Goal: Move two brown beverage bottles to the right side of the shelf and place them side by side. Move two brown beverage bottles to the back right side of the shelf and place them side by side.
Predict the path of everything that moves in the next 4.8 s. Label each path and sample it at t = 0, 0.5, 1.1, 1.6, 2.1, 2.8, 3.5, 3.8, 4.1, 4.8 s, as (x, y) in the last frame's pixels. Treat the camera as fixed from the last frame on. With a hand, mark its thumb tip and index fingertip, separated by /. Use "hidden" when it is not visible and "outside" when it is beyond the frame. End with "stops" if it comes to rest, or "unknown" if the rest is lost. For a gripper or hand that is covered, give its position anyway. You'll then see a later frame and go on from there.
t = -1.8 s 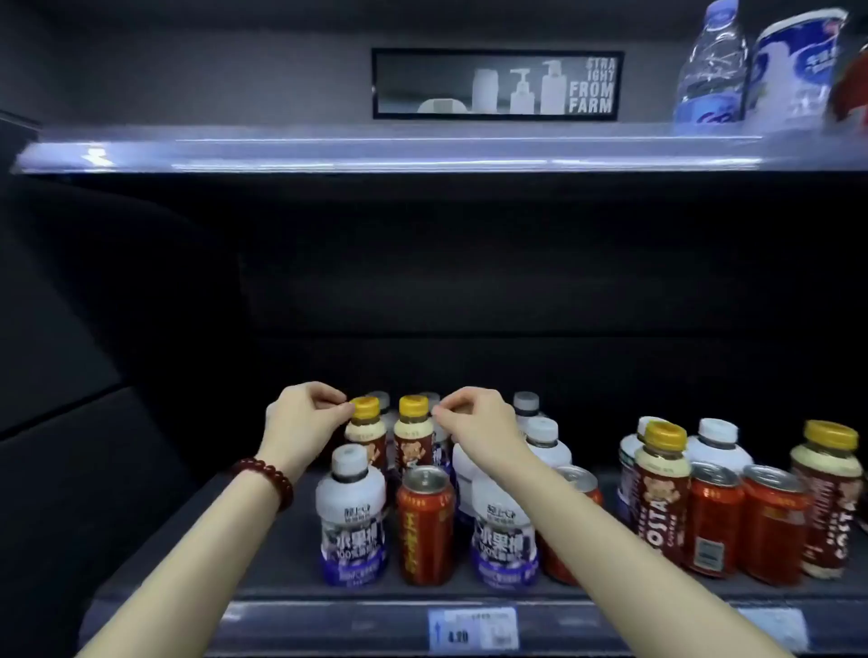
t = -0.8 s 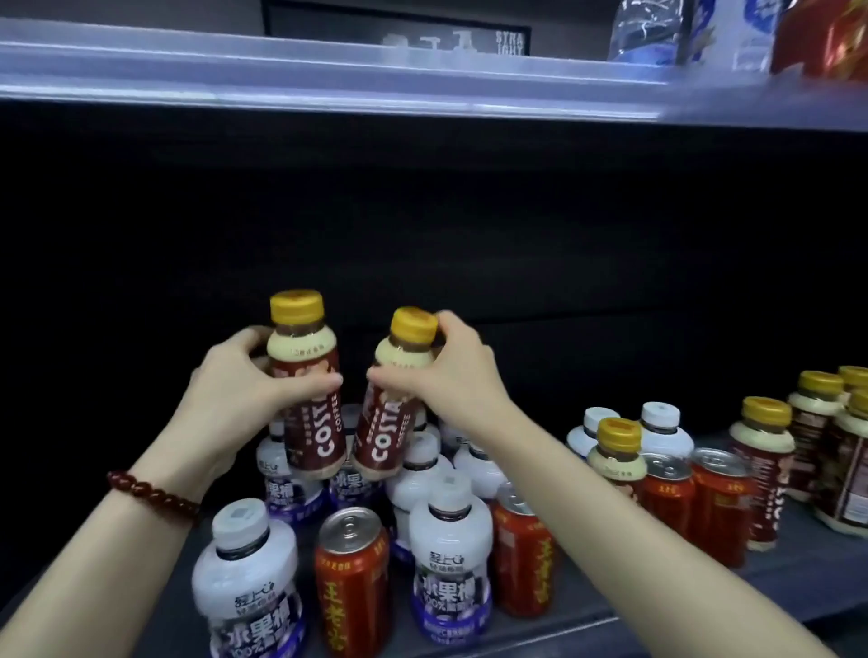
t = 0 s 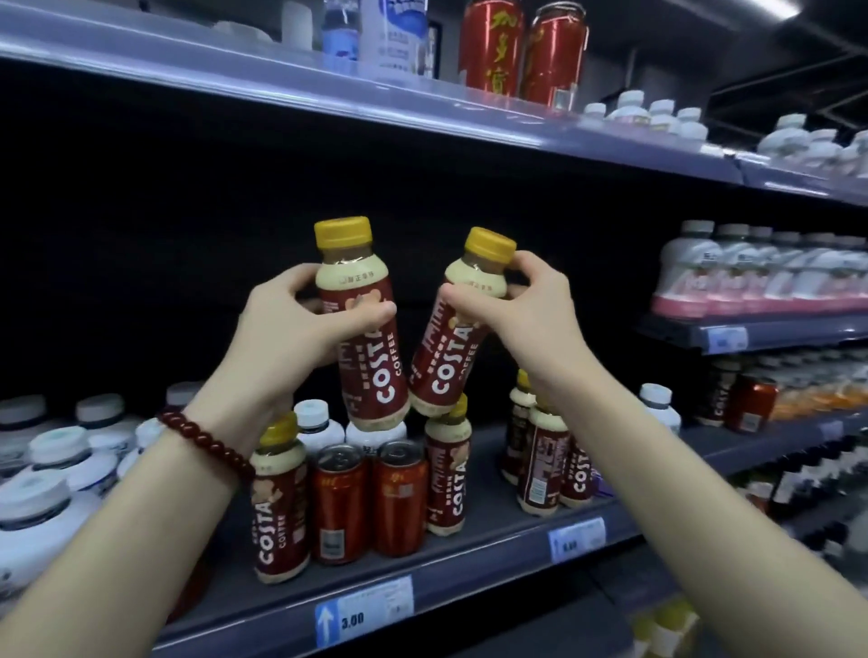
brown Costa coffee bottle with yellow cap: (361, 326) (501, 310) (530, 320) (510, 348) (492, 409) (499, 418) (495, 405) stops
brown Costa coffee bottle with yellow cap: (458, 323) (578, 293) (635, 310) (617, 332) (596, 375) (594, 384) hidden hidden hidden (594, 380)
left hand: (394, 312)/(366, 273) (534, 305)/(498, 274) (558, 324)/(525, 286) (532, 343)/(501, 312) (515, 405)/(482, 375) (520, 411)/(481, 377) (542, 365)/(536, 337) (416, 391)/(410, 362) (265, 451)/(244, 411) (311, 508)/(276, 479)
right hand: (440, 292)/(470, 266) (567, 270)/(586, 246) (617, 316)/(633, 283) (598, 328)/(609, 299) (583, 389)/(588, 368) (588, 393)/(582, 377) (564, 342)/(562, 334) (430, 384)/(429, 376) (271, 453)/(269, 442) (430, 469)/(466, 429)

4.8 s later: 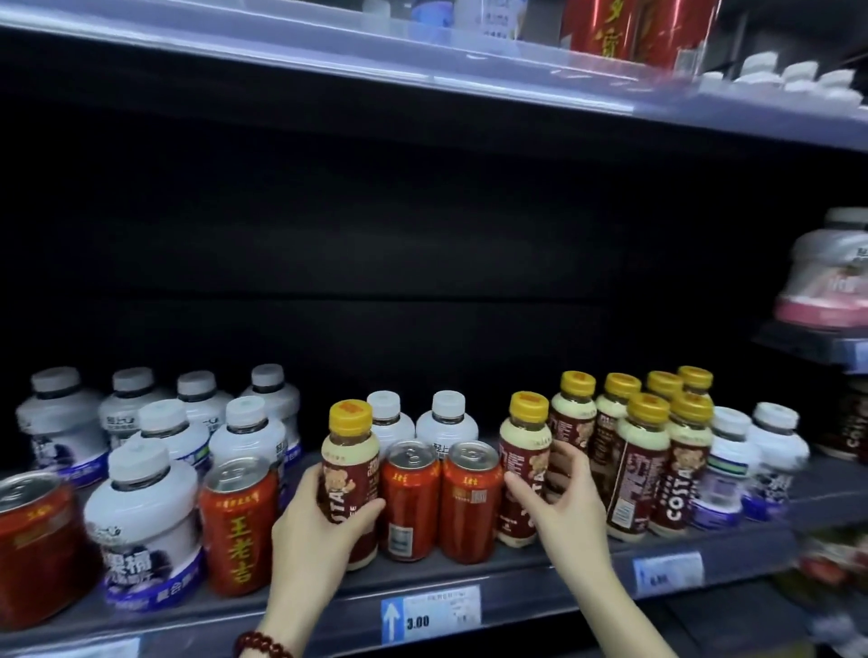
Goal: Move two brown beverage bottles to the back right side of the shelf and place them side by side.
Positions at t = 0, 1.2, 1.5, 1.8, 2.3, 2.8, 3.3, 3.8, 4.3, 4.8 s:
brown Costa coffee bottle with yellow cap: (350, 483) (644, 449) (630, 452) (588, 464) (681, 459) stops
brown Costa coffee bottle with yellow cap: (523, 468) (813, 443) (818, 461) (773, 457) (818, 386) (753, 362) (715, 386) (700, 391) (704, 396) (703, 403)
left hand: (381, 502)/(348, 469) (683, 482)/(624, 416) (656, 472)/(600, 419) (617, 482)/(561, 437) (673, 408)/(636, 345) (764, 418)/(743, 385) (765, 560)/(786, 585) (748, 529)/(748, 540) (740, 524)/(743, 536) (740, 531)/(747, 542)
right hand: (504, 477)/(545, 436) (789, 465)/(823, 418) (808, 495)/(825, 438) (765, 489)/(782, 436) (807, 408)/(819, 367) (747, 378)/(760, 338) (718, 411)/(713, 382) (716, 419)/(687, 393) (722, 416)/(692, 401) (736, 396)/(714, 406)

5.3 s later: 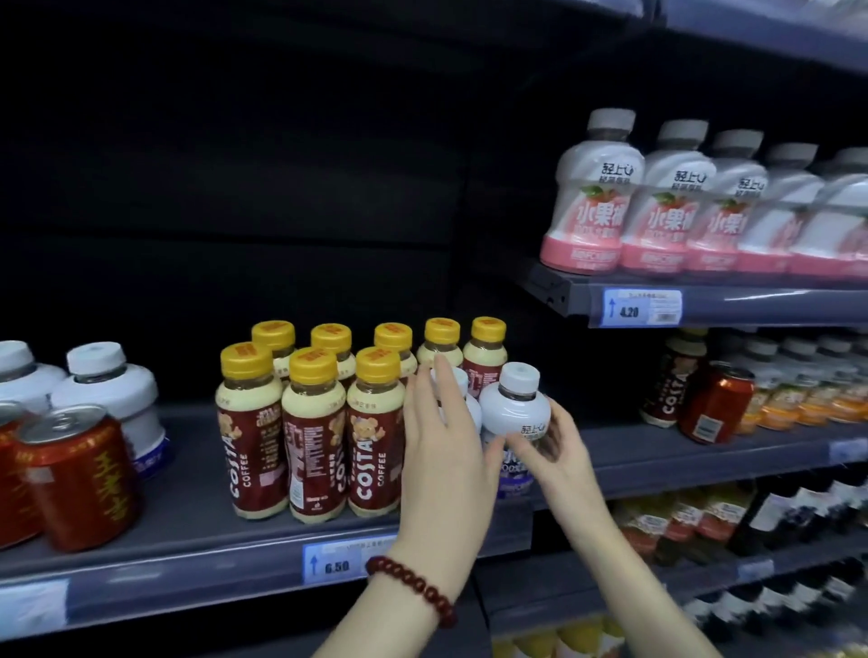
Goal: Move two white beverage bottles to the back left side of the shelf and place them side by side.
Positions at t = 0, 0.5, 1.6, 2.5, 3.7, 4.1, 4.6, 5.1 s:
white juice bottle with purple label: (461, 414) (470, 427) outside outside outside outside outside outside
white juice bottle with purple label: (514, 429) (526, 428) (18, 490) outside outside outside outside outside
left hand: (503, 433)/(443, 347) (495, 453)/(457, 370) outside unknown
right hand: (503, 441)/(524, 399) (495, 462)/(519, 422) outside/(14, 474) outside outside outside outside outside

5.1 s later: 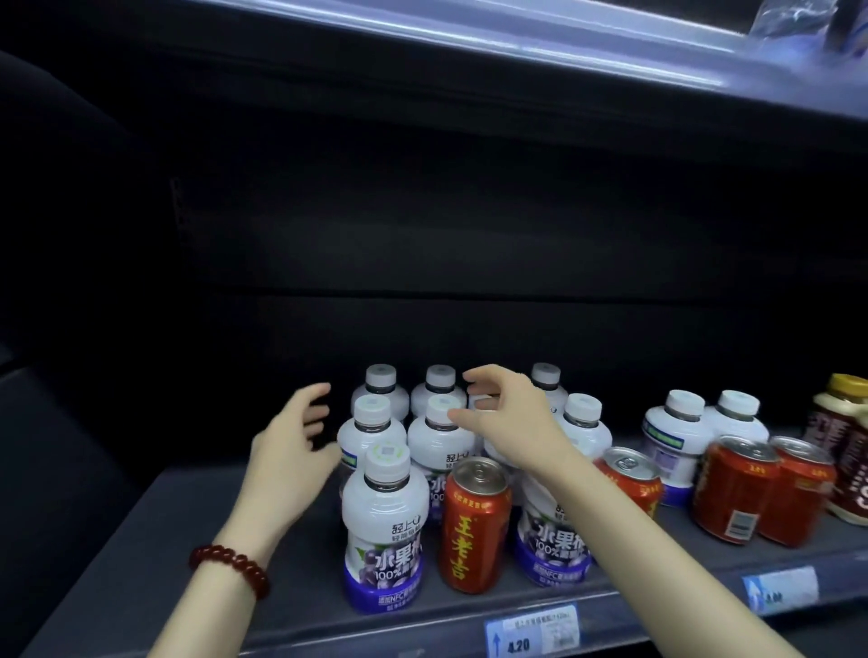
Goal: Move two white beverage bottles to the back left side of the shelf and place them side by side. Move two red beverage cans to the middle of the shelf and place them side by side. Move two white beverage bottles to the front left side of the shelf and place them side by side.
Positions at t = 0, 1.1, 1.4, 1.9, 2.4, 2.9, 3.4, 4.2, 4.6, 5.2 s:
red herbal tea can: (476, 525) (478, 514) (453, 508) (490, 491) (685, 474) (670, 484) (649, 497) (699, 495) stops
red herbal tea can: (629, 488) (629, 488) (629, 510) (659, 495) outside outside (845, 486) (865, 490) stops
left hand: (339, 448)/(329, 388) (559, 541)/(496, 485) (543, 528)/(448, 489) (596, 517)/(515, 461) (808, 500)/(715, 439) (771, 498)/(692, 454) (735, 519)/(673, 465) (782, 475)/(706, 409) outside outside
right hand: (447, 410)/(459, 373) (666, 513)/(683, 475) (619, 532)/(636, 459) (639, 517)/(650, 460) (844, 483)/(855, 419) outside (831, 507)/(839, 451) (863, 490)/outside outside outside

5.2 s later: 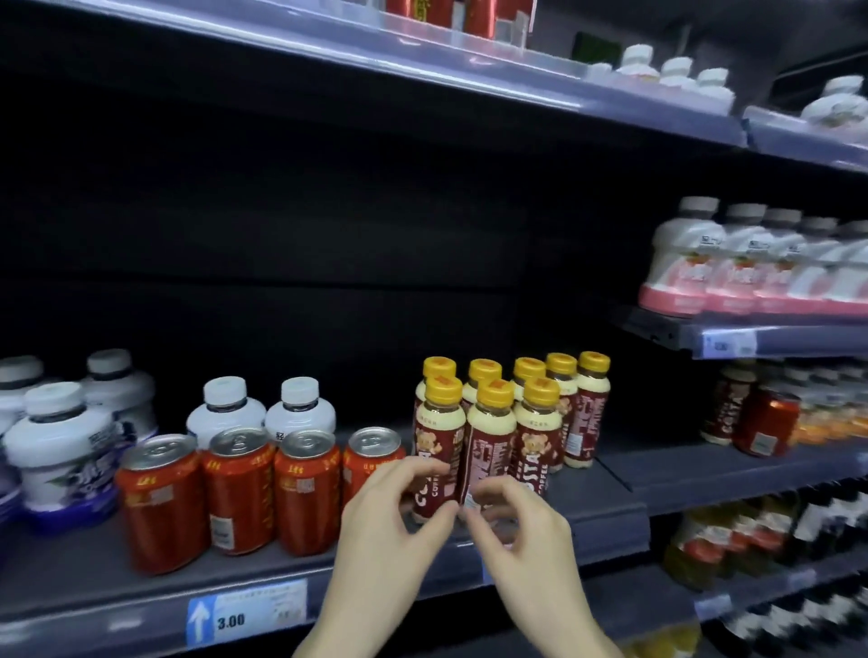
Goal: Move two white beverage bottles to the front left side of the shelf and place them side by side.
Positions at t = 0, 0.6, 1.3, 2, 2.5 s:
white juice bottle with purple label: (225, 414) (232, 411) (181, 365) outside outside
white juice bottle with purple label: (300, 412) (298, 410) (272, 366) outside (21, 470)
left hand: (454, 510)/(457, 475) (249, 400)/(208, 407) (189, 331)/(176, 315) outside outside
right hand: (463, 515)/(462, 503) (290, 390)/(321, 364) (243, 333)/(279, 326) outside outside

